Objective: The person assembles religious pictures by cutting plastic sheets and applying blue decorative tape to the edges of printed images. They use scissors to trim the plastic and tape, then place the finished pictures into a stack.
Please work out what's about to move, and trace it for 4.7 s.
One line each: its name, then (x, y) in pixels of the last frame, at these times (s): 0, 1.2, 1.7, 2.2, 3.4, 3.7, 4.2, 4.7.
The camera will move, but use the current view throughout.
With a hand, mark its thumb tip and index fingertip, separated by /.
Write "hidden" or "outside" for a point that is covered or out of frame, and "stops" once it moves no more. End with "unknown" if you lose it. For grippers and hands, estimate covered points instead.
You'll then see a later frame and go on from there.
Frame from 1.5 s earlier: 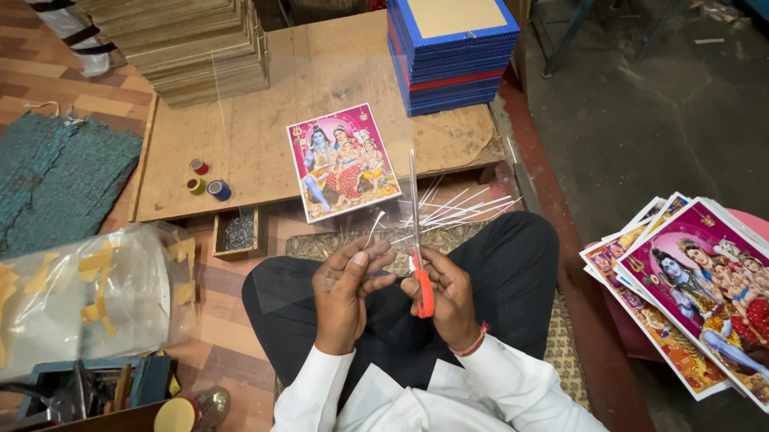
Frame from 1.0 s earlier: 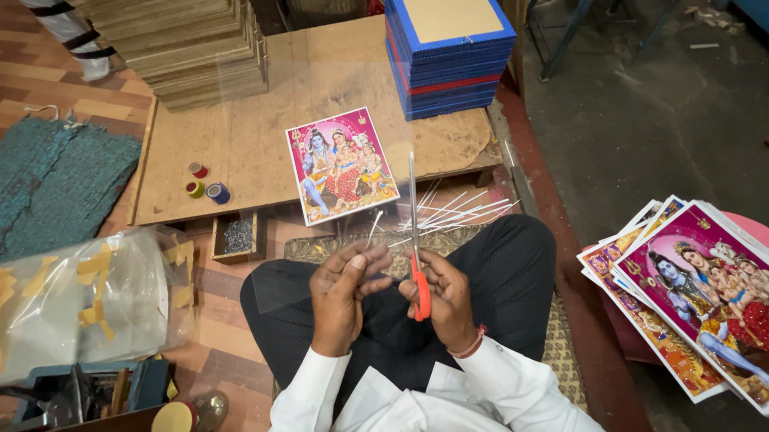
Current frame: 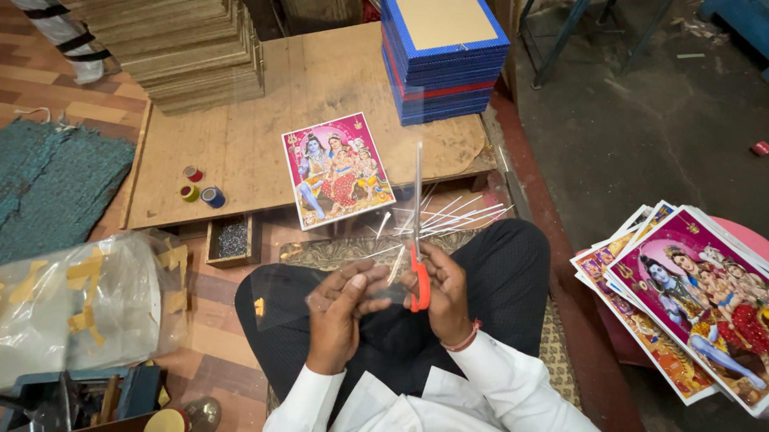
orange-handled scissors: (417, 242) (421, 229) (425, 219) (430, 212) (398, 260) stops
clear plastic sheet: (330, 202) (338, 212) (339, 220) (342, 230) (341, 175) (340, 173) (341, 177) (342, 180)
left hand: (359, 276)/(371, 261) (361, 284)/(373, 271) (361, 292)/(374, 277) (360, 300)/(373, 286) (349, 199)/(357, 191) (359, 197)/(368, 190) (315, 211)/(305, 203) (314, 227)/(300, 212)
right hand: (405, 277)/(406, 244) (405, 259)/(411, 230) (410, 247)/(412, 221) (416, 240)/(415, 217) (421, 263)/(425, 258) (412, 216)/(412, 218) (398, 194)/(396, 185) (395, 206)/(399, 192)

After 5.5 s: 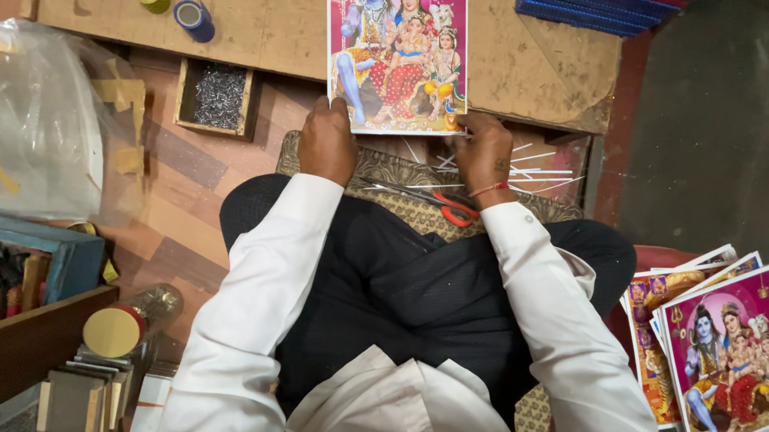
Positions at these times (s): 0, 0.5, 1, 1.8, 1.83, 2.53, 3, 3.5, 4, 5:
clear plastic sheet: (398, 60) (401, 54) (402, 49) (405, 49) (406, 50) (403, 44) (407, 51) stops
pink deity picture print: (398, 58) (398, 54) (401, 48) (403, 48) (404, 48) (403, 43) (406, 49) (406, 49) stops
left hand: (341, 130)/(342, 114) (340, 124)/(340, 117) (357, 131)/(345, 105) (355, 132)/(339, 124) (355, 132)/(339, 124) (355, 128)/(341, 123) (350, 127)/(339, 122) (354, 129)/(338, 120) (353, 127)/(340, 119) (345, 121)/(334, 120)
right hand: (451, 138)/(460, 117) (451, 137)/(462, 114) (461, 131)/(470, 111) (460, 130)/(471, 114) (460, 130)/(471, 114) (462, 126)/(472, 115) (468, 125)/(474, 114) (462, 129)/(473, 118) (467, 131)/(474, 107) (478, 126)/(480, 121)

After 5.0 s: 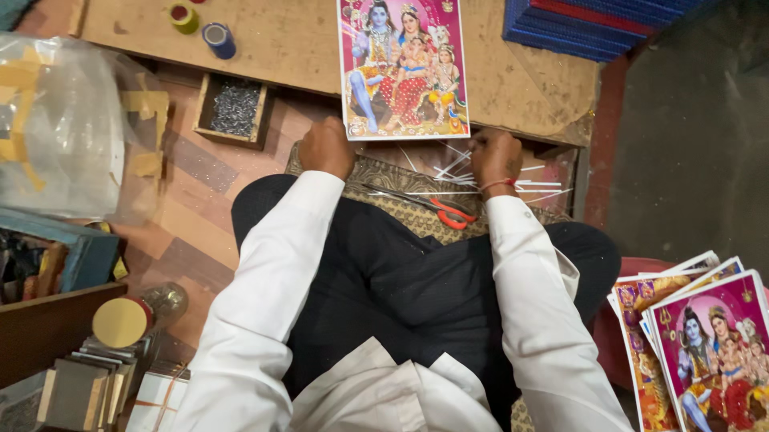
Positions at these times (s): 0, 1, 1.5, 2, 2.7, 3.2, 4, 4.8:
blue tape roll: (219, 40) (332, 97) (403, 171) (402, 174) (327, 164) (325, 159) stops
left hand: (349, 137)/(338, 137) (327, 121)/(322, 110) (397, 185)/(397, 174) (407, 188)/(396, 188) (341, 167)/(317, 165) (341, 165)/(334, 165) (343, 160)/(334, 161) (343, 160)/(333, 158)
right hand: (472, 144)/(474, 139) (403, 188)/(400, 185) (419, 173)/(414, 162) (414, 175)/(415, 175) (464, 162)/(467, 165) (466, 160)/(468, 165) (470, 157)/(473, 164) (469, 153)/(472, 162)

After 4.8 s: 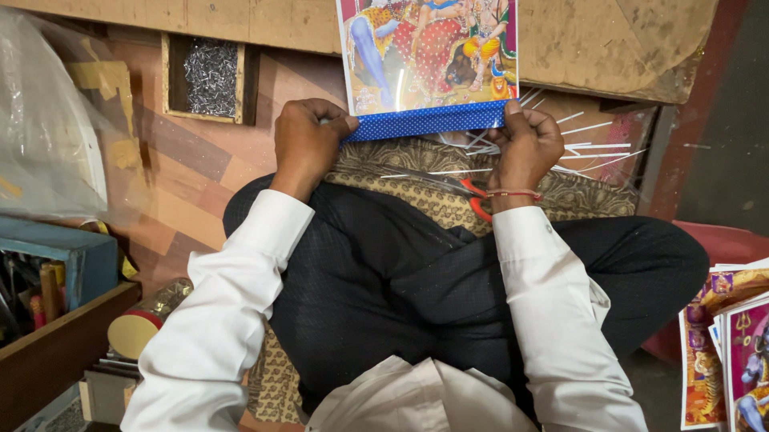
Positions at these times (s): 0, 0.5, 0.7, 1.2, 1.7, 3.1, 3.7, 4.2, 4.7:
clear plastic sheet: (428, 48) (430, 46) (431, 45) (425, 31) stops
pink deity picture print: (428, 48) (430, 46) (431, 45) (425, 31) stops
blue tape roll: (336, 126) (340, 137) (335, 135) (351, 122) (354, 119) hidden hidden hidden hidden
blue dotted tape strip: (428, 120) (427, 119) (431, 115) (457, 98) (439, 98) (458, 90) (448, 91) (449, 91) (462, 88)
left hand: (354, 122)/(342, 120) (355, 122)/(349, 121) (355, 119)/(350, 116) (367, 106)/(366, 103) (363, 98)/(369, 99) (373, 102)/(380, 61) (369, 95)/(382, 60) (369, 97)/(381, 62) (376, 89)/(383, 54)
right hand: (515, 103)/(517, 115) (514, 102)/(524, 103) (519, 103)/(523, 91) (409, 145)/(395, 112) (506, 120)/(515, 78) (631, 10)/(638, 6) (640, 28)/(644, 20) (659, 30)/(660, 10) (641, 41)/(655, 12)

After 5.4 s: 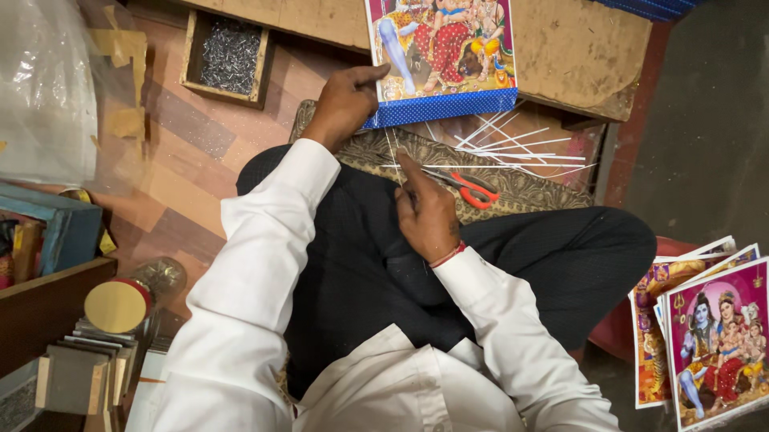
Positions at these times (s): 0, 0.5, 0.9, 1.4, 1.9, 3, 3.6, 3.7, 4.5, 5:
clear plastic sheet: (441, 43) (441, 43) (441, 43) (441, 43) (441, 43) (501, 28) (517, 65) (498, 74) (486, 105) (482, 106)
pink deity picture print: (441, 43) (441, 43) (441, 43) (441, 43) (441, 43) (501, 28) (517, 65) (498, 74) (486, 105) (482, 106)
blue dotted tape strip: (445, 107) (444, 106) (443, 106) (447, 106) (440, 107) (545, 84) outside outside (499, 24) (493, 32)
left hand: (373, 98)/(385, 69) (374, 102)/(383, 69) (372, 97)/(381, 67) (375, 92)/(384, 66) (301, 6)/outside (498, 16)/outside (457, 3)/outside (446, 18)/outside (421, 13)/(419, 26) (417, 2)/(417, 24)
right hand: (399, 192)/(400, 151) (400, 186)/(398, 147) (410, 205)/(409, 165) (410, 229)/(400, 195) (586, 56)/(589, 42) (487, 132)/(489, 119) (665, 49)/(675, 22) (628, 51)/(632, 32) (600, 52)/(601, 61) (595, 59)/(594, 57)

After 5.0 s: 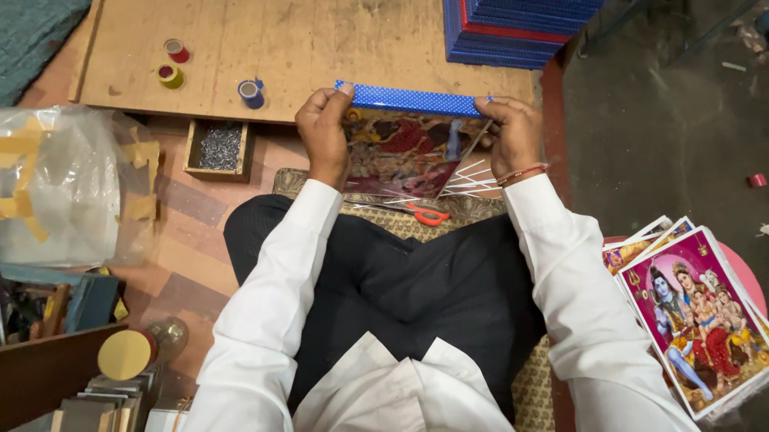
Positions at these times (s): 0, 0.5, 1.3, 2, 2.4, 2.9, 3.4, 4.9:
clear plastic sheet: (405, 146) (399, 149) (390, 158) (411, 174) (402, 160) (398, 149) (398, 148) (396, 115)
pink deity picture print: (405, 146) (399, 149) (390, 158) (411, 174) (402, 160) (398, 149) (398, 148) (396, 115)
blue dotted tape strip: (413, 101) (406, 102) (407, 109) (416, 119) (411, 117) (403, 102) (402, 97) (388, 19)
left hand: (344, 88)/(347, 102) (340, 91)/(342, 103) (345, 96)/(348, 113) (406, 125)/(411, 117) (356, 122)/(354, 112) (341, 96)/(335, 82) (337, 93)/(338, 86) (354, 168)/(353, 152)
right hand: (484, 102)/(484, 101) (442, 145)/(482, 110) (428, 127)/(422, 113) (432, 132)/(426, 118) (480, 130)/(481, 120) (475, 115)/(477, 105) (462, 130)/(464, 114) (449, 147)/(444, 131)

